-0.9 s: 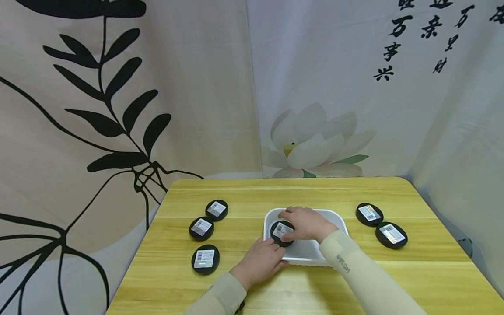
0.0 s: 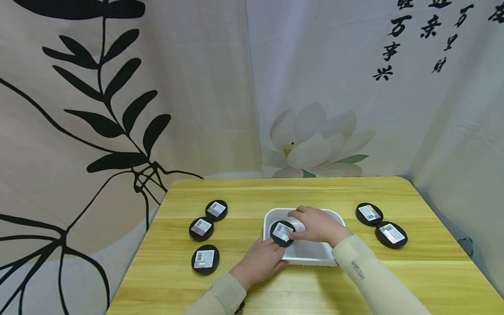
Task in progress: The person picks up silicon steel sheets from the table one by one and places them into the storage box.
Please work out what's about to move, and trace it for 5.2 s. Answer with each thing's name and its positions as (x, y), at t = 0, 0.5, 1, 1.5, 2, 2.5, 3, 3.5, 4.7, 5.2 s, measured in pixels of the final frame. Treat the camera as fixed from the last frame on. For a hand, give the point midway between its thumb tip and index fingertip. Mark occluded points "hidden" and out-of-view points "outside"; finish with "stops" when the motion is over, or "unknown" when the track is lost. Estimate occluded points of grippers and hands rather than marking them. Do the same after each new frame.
right hand: (284, 225) (293, 227) (298, 229) (303, 231) (307, 233) (312, 232) (317, 232) (322, 232) (334, 231) (341, 230)

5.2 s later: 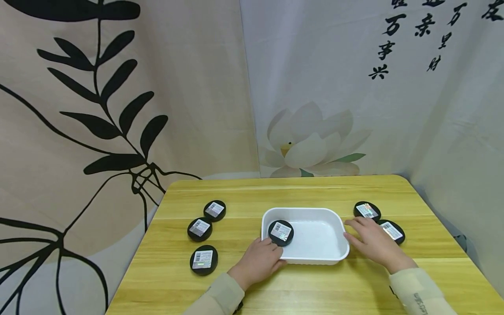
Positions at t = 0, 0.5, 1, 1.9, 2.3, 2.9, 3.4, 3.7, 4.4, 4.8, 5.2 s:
right hand: (339, 228) (342, 229) (347, 230) (358, 231) (362, 231) (366, 230) (369, 228) (370, 228) stops

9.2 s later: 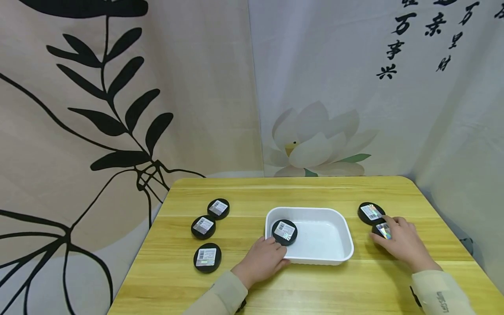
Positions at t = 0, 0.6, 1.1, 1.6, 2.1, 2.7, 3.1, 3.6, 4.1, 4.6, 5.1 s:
black round disc with shiny label: (383, 231) (379, 230) (376, 231) (371, 231) (368, 230) (364, 228) (360, 227) (354, 226) (349, 225) (346, 225) (343, 225)
right hand: (372, 224) (366, 224) (364, 225) (359, 226) (354, 225) (350, 224) (346, 224) (341, 222) (336, 222) (332, 222) (330, 222)

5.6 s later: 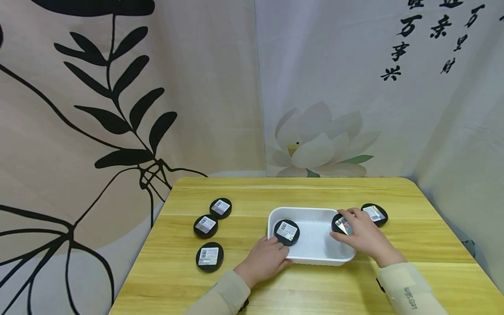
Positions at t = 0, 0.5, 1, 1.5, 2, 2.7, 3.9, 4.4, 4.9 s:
black round disc with shiny label: (343, 225) (339, 224) (335, 223) (332, 223) (330, 223) (326, 222) (317, 220) (313, 222) (308, 223)
right hand: (329, 221) (325, 221) (321, 221) (318, 221) (316, 221) (312, 221) (304, 220) (299, 223) (295, 223)

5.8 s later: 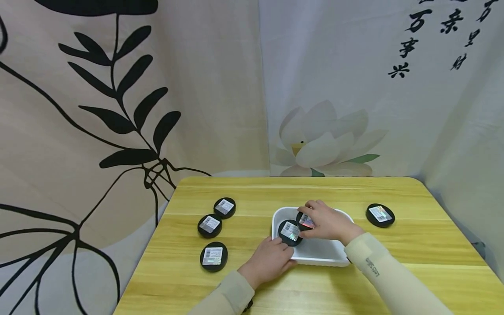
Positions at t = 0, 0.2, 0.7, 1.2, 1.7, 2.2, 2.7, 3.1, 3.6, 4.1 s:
black round disc with shiny label: (307, 220) (305, 220) (302, 220) (299, 221) (294, 224) (290, 227) stops
right hand: (294, 221) (293, 222) (290, 222) (286, 223) (282, 225) (279, 229) stops

